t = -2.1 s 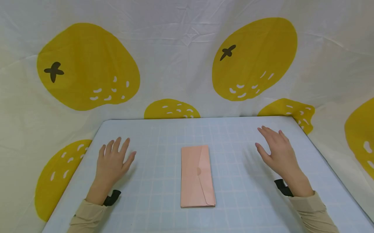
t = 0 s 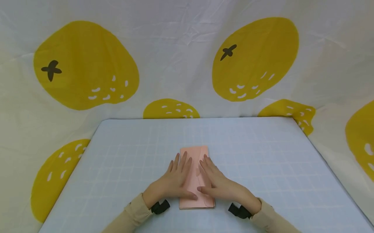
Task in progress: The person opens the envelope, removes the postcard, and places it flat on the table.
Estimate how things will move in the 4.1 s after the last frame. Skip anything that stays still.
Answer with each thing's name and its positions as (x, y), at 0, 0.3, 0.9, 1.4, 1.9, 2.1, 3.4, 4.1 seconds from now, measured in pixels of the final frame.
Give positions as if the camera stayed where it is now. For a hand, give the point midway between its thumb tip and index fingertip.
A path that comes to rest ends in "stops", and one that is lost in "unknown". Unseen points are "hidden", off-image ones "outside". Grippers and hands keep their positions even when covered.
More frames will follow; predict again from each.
right hand: (200, 175) (198, 181) (199, 183) (199, 183) (201, 183) (201, 183) (214, 176) (214, 180)

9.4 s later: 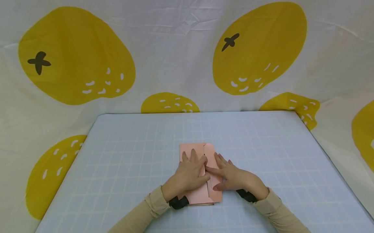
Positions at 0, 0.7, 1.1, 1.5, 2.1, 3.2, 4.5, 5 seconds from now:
left hand: (206, 170) (207, 171) (206, 171) (207, 170) (206, 170) (208, 179) stops
right hand: (209, 179) (209, 172) (210, 172) (208, 173) (207, 178) (212, 165) (215, 169) (219, 170)

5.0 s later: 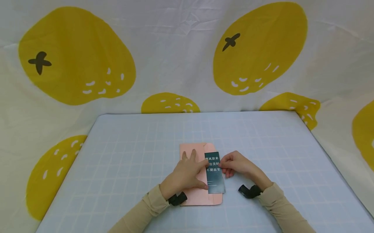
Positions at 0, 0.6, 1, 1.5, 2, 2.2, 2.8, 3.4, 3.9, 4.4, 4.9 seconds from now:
pink envelope: (200, 173) (200, 173) (200, 173) (201, 174) (201, 174) (201, 173) (201, 173) (202, 174) (205, 174) (209, 172) (213, 171)
dark green postcard: (214, 173) (218, 172) (226, 172) (237, 171) (243, 170) (243, 171) (243, 171) (243, 171) (245, 170) (252, 166) (260, 160)
left hand: (208, 178) (207, 179) (207, 179) (207, 179) (207, 179) (207, 178) (204, 179) (203, 184) (208, 185) (212, 184) (217, 186)
right hand: (219, 170) (227, 170) (236, 170) (248, 169) (254, 168) (255, 168) (242, 159) (229, 176) (231, 176) (238, 171) (246, 165)

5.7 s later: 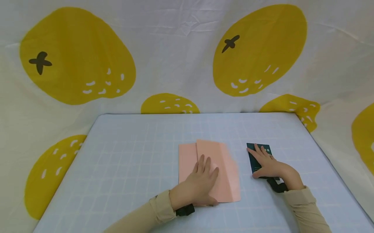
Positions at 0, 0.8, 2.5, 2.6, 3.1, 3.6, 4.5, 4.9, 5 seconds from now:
pink envelope: (217, 171) (244, 159) (258, 140) stops
dark green postcard: (262, 161) (278, 154) hidden (288, 133) (287, 132) (288, 131) (287, 130) (290, 132) (290, 132)
left hand: (218, 188) (245, 175) (259, 152) unknown
right hand: (250, 164) (269, 156) unknown

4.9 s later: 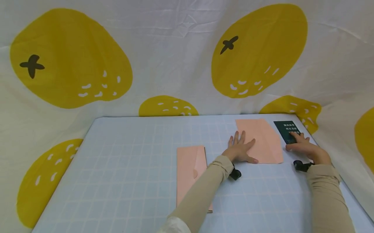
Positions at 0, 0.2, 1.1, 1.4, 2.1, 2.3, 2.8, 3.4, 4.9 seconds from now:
left hand: (258, 151) (258, 151) (234, 127) (210, 146) (192, 181) (192, 182) stops

